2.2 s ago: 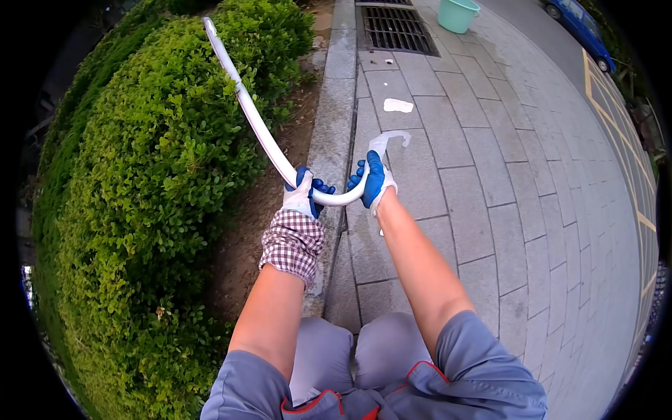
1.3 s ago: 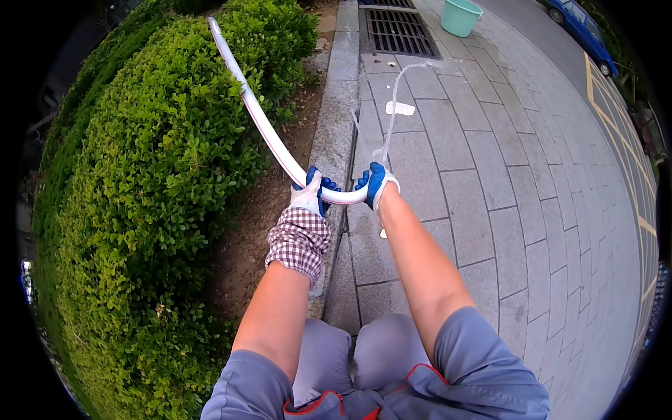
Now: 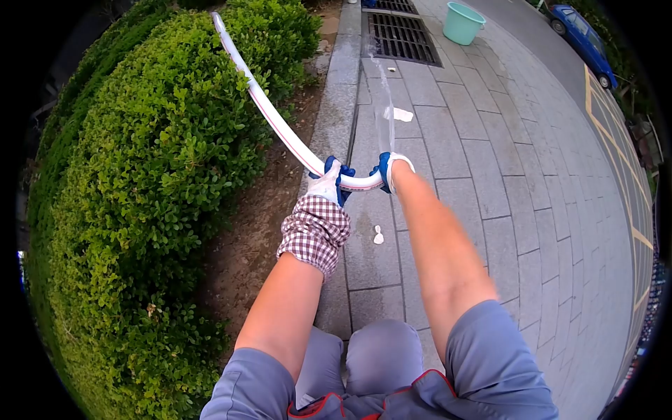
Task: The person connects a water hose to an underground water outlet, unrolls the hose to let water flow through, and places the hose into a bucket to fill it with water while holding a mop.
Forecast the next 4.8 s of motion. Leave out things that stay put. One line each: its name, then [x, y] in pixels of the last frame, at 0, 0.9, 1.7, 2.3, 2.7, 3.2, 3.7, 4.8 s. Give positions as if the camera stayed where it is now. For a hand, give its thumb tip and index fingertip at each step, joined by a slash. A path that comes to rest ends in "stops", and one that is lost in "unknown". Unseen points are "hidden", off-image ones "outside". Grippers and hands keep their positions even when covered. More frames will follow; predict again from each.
white water hose: [279, 127] [281, 127] [273, 141] [265, 107] [227, 28] outside outside outside
left hand: [336, 161]/[333, 163] [336, 161]/[335, 161] [320, 177]/[316, 175] [328, 158]/[324, 160] [309, 80]/[306, 85] [376, 12]/[371, 20] outside outside
right hand: [381, 160]/[372, 166] [385, 154]/[377, 161] [366, 172]/[358, 183] [383, 133]/[381, 145] [393, 59]/[390, 72] [407, 46]/[409, 49] outside outside

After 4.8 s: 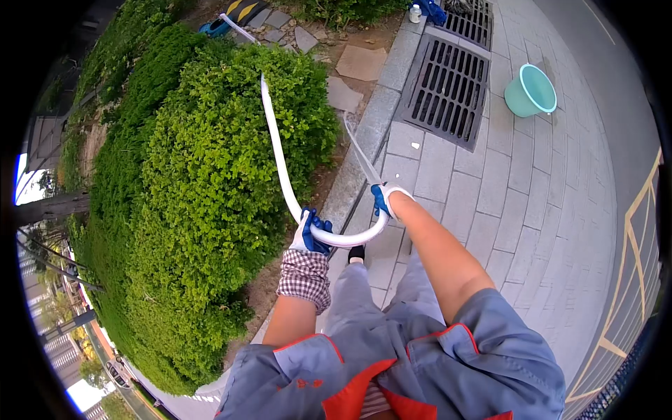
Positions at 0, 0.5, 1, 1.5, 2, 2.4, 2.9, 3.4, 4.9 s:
white water hose: [279, 157] [315, 138] [323, 129] [328, 123] [327, 122] [328, 122] [325, 123] [326, 115] [336, 115]
left hand: [310, 211]/[311, 212] [355, 193]/[357, 195] [361, 185]/[364, 187] [372, 178]/[374, 181] [371, 178]/[373, 181] [370, 177]/[373, 180] [367, 178]/[370, 181] [365, 171]/[370, 173] [382, 167]/[384, 171]
right hand: [376, 191]/[375, 200] [409, 170]/[411, 178] [414, 163]/[417, 170] [430, 154]/[428, 162] [420, 155]/[423, 164] [420, 152]/[423, 162] [417, 149]/[419, 160] [425, 123]/[425, 136] [449, 140]/[447, 147]

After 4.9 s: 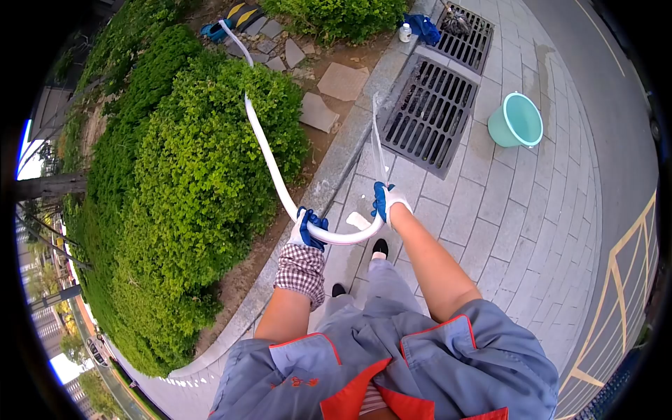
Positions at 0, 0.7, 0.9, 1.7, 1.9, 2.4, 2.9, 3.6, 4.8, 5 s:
white water hose: [270, 162] [265, 189] [260, 209] [244, 203] [268, 172] [317, 68] outside outside [472, 35] [458, 37]
left hand: [305, 209]/[307, 212] [288, 230]/[288, 234] [284, 249]/[284, 250] [293, 241]/[290, 246] [333, 199]/[330, 203] [322, 75]/[323, 79] outside outside [504, 66]/[501, 66] [494, 81]/[493, 81]
right hand: [376, 185]/[376, 191] [350, 225]/[350, 231] [331, 244]/[330, 251] [366, 219]/[364, 223] [419, 178]/[413, 185] [523, 91]/[512, 100] [500, 53]/[497, 58] [510, 45]/[507, 50] [522, 85]/[521, 87] [507, 99]/[505, 106]

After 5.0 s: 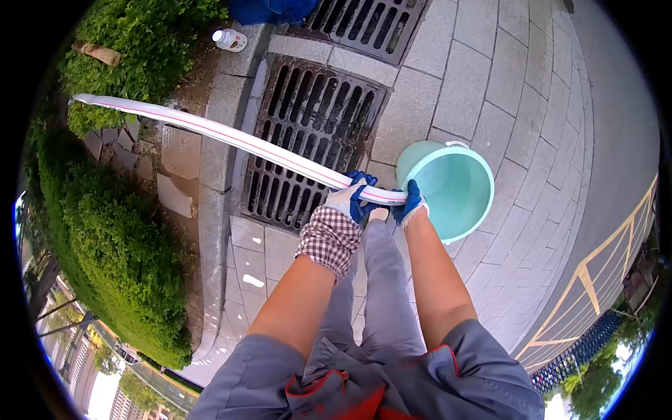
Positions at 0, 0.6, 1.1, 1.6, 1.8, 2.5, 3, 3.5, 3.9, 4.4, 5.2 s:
white water hose: [226, 134] [237, 120] [241, 137] [223, 135] [210, 115] [198, 72] [233, 103] [213, 70] stops
mint green plastic bucket: [446, 191] [415, 165] [320, 135] [307, 114] [307, 107] stops
left hand: [362, 182]/[362, 176] [354, 181]/[348, 172] [324, 177]/[326, 170] [301, 161]/[307, 159] [314, 159]/[312, 157] [92, 94]/[96, 93] [283, 200]/[279, 191] [274, 353]/[273, 350] [286, 358]/[287, 355] [384, 371]/[387, 366] [442, 360]/[443, 354]
right hand: [412, 181]/[408, 187] [361, 152]/[378, 149] [348, 137]/[373, 118] [338, 135]/[338, 143] [324, 145]/[305, 154] [314, 144]/[308, 144] [335, 140]/[333, 141] [471, 283]/[472, 280] [492, 253]/[488, 246] [586, 153]/[577, 143] [590, 240]/[588, 223]

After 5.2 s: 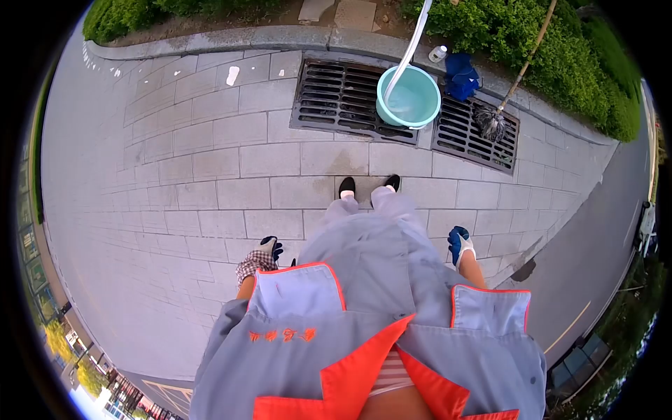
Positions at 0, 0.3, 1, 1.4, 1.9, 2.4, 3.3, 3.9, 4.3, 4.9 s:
string mop with bamboo handle: [528, 59] [528, 59] [528, 59] [528, 59] [528, 59] [528, 59] [536, 43] [571, 64] [608, 112] [570, 201]
left hand: [274, 237]/[276, 237] [281, 202]/[286, 206] [403, 197]/[402, 195] [367, 163]/[363, 164] [405, 102]/[405, 105] [447, 76]/[439, 75] [480, 29]/[472, 29] [468, 67]/[460, 66] [395, 103]/[382, 98] [411, 121]/[407, 120]
right hand: [451, 232]/[454, 229] [454, 257]/[452, 258] [460, 293]/[457, 294] [482, 245]/[481, 243] [506, 198]/[506, 198] [545, 100]/[544, 102] [538, 20]/[541, 27] [569, 48]/[570, 48] [635, 113]/[635, 113] [593, 189]/[592, 187]

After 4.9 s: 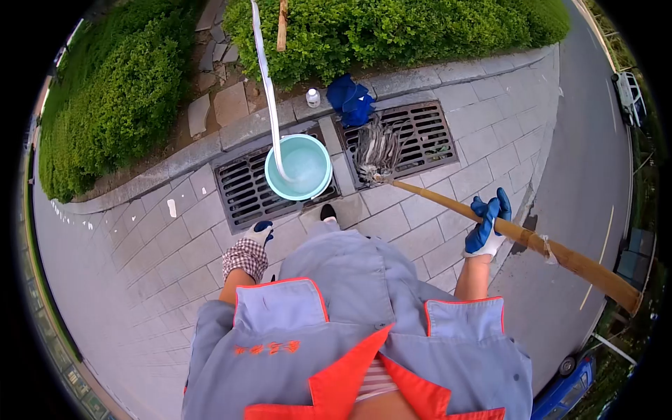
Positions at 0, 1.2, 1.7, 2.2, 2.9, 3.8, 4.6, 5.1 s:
string mop with bamboo handle: [478, 216] [258, 208] [317, 184] [329, 218] [322, 192] [372, 77] [460, 222] [419, 267]
left hand: [271, 227]/[271, 224] [271, 187]/[273, 185] [276, 191]/[271, 195] [264, 230]/[262, 237] [262, 198]/[255, 204] [366, 121]/[353, 109] [272, 247]/[271, 244] [217, 264]/[219, 260]
right hand: [494, 199]/[497, 189] [411, 170]/[419, 159] [363, 121]/[374, 108] [356, 113]/[366, 112] [346, 105]/[354, 97] [346, 81]/[362, 57] [478, 216]/[485, 209] [440, 265]/[451, 260]

